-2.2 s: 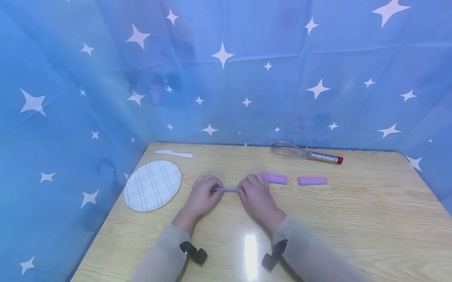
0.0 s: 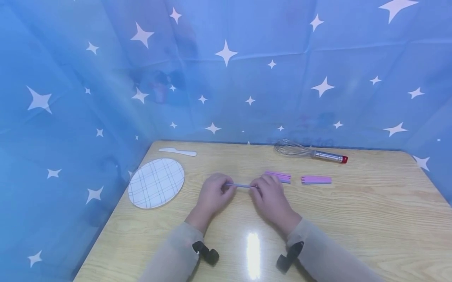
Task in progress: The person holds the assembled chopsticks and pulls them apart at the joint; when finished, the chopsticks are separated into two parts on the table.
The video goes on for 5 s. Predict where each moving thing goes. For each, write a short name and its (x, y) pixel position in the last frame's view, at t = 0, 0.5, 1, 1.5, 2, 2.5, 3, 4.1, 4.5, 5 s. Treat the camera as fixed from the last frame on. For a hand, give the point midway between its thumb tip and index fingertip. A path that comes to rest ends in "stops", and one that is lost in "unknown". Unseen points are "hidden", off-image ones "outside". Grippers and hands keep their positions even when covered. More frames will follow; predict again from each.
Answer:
blue chopstick half: (232, 185) (243, 186) (260, 189) (267, 191) (273, 191) (283, 188) (283, 186) stops
blue chopstick half: (251, 186) (264, 188) (281, 191) (289, 193) (296, 194) (307, 192) (308, 191) (309, 190) (315, 185) (315, 186)
left hand: (240, 186) (252, 188) (267, 191) (274, 193) (279, 192) (289, 190) (288, 186) (287, 185) (284, 182) (283, 185)
right hand: (255, 188) (267, 190) (285, 193) (294, 195) (303, 195) (314, 194) (313, 192) (314, 191) (319, 188) (320, 188)

